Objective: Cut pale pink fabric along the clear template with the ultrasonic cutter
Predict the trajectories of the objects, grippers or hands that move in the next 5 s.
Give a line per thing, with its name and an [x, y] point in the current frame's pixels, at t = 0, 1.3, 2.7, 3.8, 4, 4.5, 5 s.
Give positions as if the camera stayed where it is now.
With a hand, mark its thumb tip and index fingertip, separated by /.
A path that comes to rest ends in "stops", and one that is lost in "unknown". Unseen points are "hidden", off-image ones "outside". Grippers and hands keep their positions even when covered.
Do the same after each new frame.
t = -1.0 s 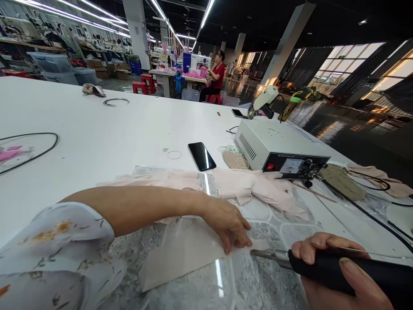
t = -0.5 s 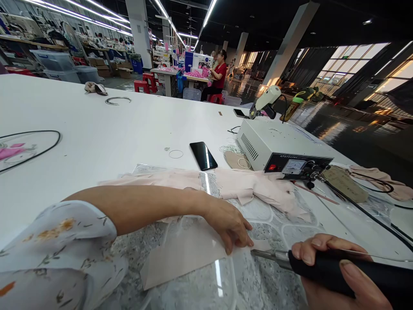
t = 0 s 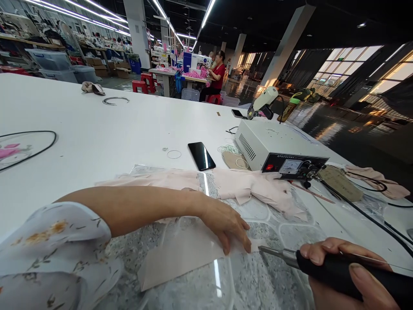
black ultrasonic cutter with metal tip: [345, 273] [349, 278] [347, 281] [333, 281] [330, 279] [322, 281] [319, 281]
left hand: [229, 256]/[238, 259] [232, 257]/[231, 253] [231, 260]/[232, 253] [231, 259]/[231, 252] [231, 260]/[232, 254] stops
right hand: [350, 268]/[348, 260] [350, 266]/[352, 264] [351, 273]/[348, 265] [330, 266]/[325, 261] [325, 262]/[321, 260] [322, 266]/[317, 261] [319, 266]/[313, 261]

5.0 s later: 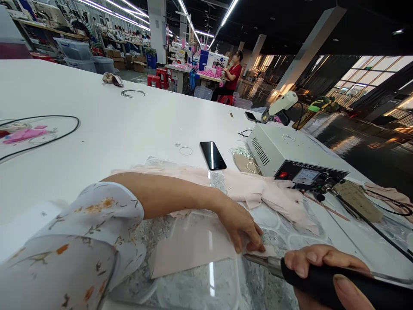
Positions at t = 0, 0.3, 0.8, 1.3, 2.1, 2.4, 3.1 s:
black ultrasonic cutter with metal tip: [333, 283] [328, 283] [359, 285] outside outside outside outside
pale pink fabric piece: [197, 246] [197, 246] [197, 246] [240, 265] [237, 275] [230, 270] [235, 274]
left hand: [237, 256]/[243, 251] [239, 255]/[242, 252] [245, 239]/[242, 238] [250, 294]/[262, 280] [253, 260]/[267, 245] [259, 255]/[266, 251] [261, 245]/[269, 253]
right hand: [334, 269]/[328, 265] [320, 264]/[315, 263] [347, 269]/[343, 262] outside [397, 289]/[385, 276] [405, 295]/[395, 282] [405, 292]/[394, 277]

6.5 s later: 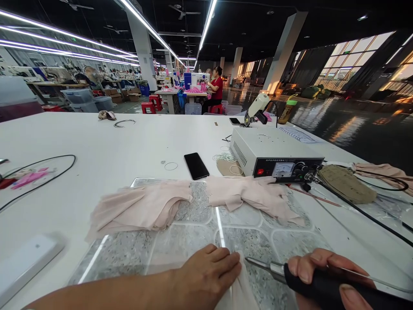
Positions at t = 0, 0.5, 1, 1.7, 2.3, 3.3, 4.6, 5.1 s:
black ultrasonic cutter with metal tip: hidden [324, 284] [320, 282] [320, 277] [357, 297] [364, 295] [373, 300] [374, 301]
left hand: [235, 292]/[243, 267] [238, 300]/[242, 269] [237, 298]/[242, 269] [238, 302]/[242, 268] [236, 289]/[246, 270] [241, 294]/[250, 278] [239, 298]/[252, 281] [243, 303]/[254, 285]

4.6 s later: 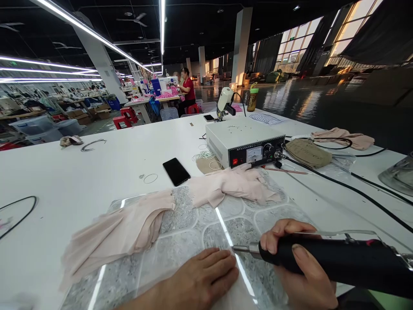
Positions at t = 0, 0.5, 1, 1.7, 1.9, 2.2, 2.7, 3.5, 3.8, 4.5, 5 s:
black ultrasonic cutter with metal tip: [324, 257] [324, 258] [333, 264] [329, 273] [331, 273] [340, 286] [343, 287] [342, 291] [351, 290] [335, 282] [378, 304]
pale pink fabric piece: [206, 291] [206, 291] [206, 291] [206, 291] [206, 291] [206, 291] [206, 291] [206, 291] [206, 291] [206, 291] [209, 273]
left hand: [231, 294]/[241, 272] [234, 298]/[242, 275] [231, 292]/[242, 275] [228, 289]/[242, 275] [228, 289]/[242, 274] [228, 291]/[241, 276] [227, 291]/[239, 277] [227, 290]/[240, 277] [220, 278]/[234, 266] [227, 289]/[236, 271] [220, 274]/[230, 262]
right hand: [294, 240]/[289, 236] [293, 241]/[289, 238] [307, 244]/[300, 239] [298, 253]/[296, 254] [298, 253]/[295, 253] [315, 266]/[308, 262] [315, 267]/[308, 265] [307, 270]/[304, 272] [324, 269]/[316, 265] [307, 265]/[300, 262] [348, 282]/[332, 273]

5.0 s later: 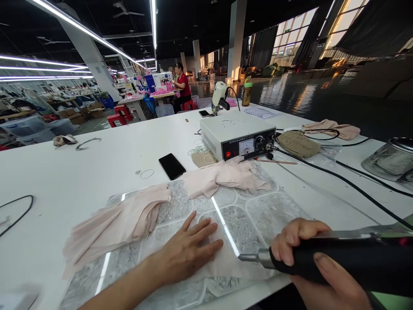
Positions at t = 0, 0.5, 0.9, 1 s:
black ultrasonic cutter with metal tip: [336, 261] [339, 277] [342, 276] [342, 275]
pale pink fabric piece: [204, 257] [194, 254] stops
left hand: [212, 256]/[222, 245] [227, 282]/[235, 264] stops
right hand: [314, 247]/[303, 242] [333, 263]/[315, 256] stops

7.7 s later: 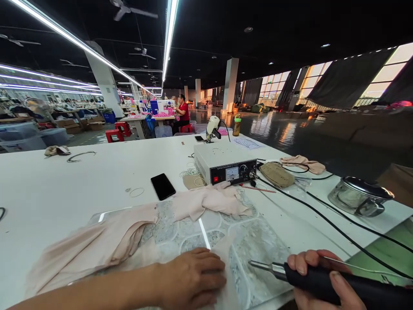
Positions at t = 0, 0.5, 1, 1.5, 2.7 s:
black ultrasonic cutter with metal tip: [339, 288] [310, 245] [295, 236] [292, 236] [281, 230]
pale pink fabric piece: [197, 274] [197, 284] [199, 274] stops
left hand: [217, 302]/[226, 289] [227, 256]/[232, 253] [227, 260]/[231, 249] [226, 256]/[232, 247] [225, 260]/[230, 248]
right hand: [334, 270]/[323, 258] [299, 232]/[299, 227] [292, 228]/[290, 219] [292, 230]/[291, 224] [278, 222]/[280, 220]

